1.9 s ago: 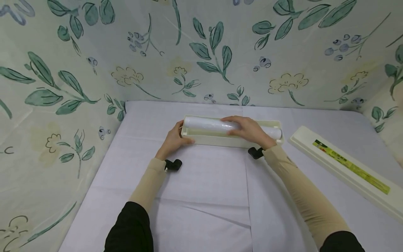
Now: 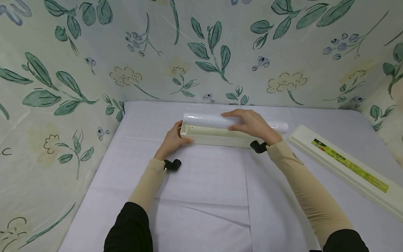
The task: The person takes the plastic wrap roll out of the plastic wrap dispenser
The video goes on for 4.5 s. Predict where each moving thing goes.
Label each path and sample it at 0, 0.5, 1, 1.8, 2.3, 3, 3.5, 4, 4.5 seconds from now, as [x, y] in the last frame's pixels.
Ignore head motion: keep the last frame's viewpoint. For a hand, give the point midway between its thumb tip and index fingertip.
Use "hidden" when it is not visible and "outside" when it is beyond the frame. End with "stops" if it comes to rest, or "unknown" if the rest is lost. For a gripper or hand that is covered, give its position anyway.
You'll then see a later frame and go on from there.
white plastic wrap roll: [236, 123] [238, 123] [241, 123] [248, 122] [251, 123] [257, 124] [261, 124] [268, 125] [274, 127]
right hand: [228, 123] [231, 122] [235, 122] [241, 121] [244, 121] [250, 122] [254, 122] [260, 122] [266, 123]

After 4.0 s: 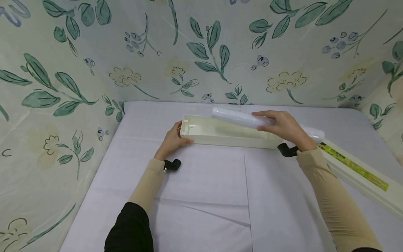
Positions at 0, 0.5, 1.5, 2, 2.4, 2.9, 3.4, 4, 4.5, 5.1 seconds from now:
white plastic wrap roll: [267, 124] [274, 126] [282, 127] [286, 127] [290, 128] [296, 130] [300, 131] [304, 132] [311, 134] [326, 138]
right hand: [259, 121] [265, 122] [273, 123] [277, 123] [281, 124] [287, 125] [291, 125] [295, 127] [301, 128] [316, 131]

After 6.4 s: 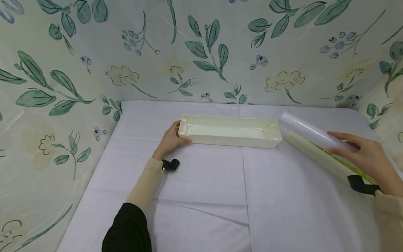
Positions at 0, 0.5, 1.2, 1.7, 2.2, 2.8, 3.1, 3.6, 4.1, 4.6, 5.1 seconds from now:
white plastic wrap roll: [345, 150] [350, 155] [351, 159] [349, 163] [346, 167] [343, 169] [341, 171] [339, 173] [337, 175] [335, 177] [335, 178]
right hand: [334, 141] [339, 145] [342, 149] [340, 154] [339, 157] [335, 161] [334, 163] [332, 166] [331, 169] [329, 170] [327, 171]

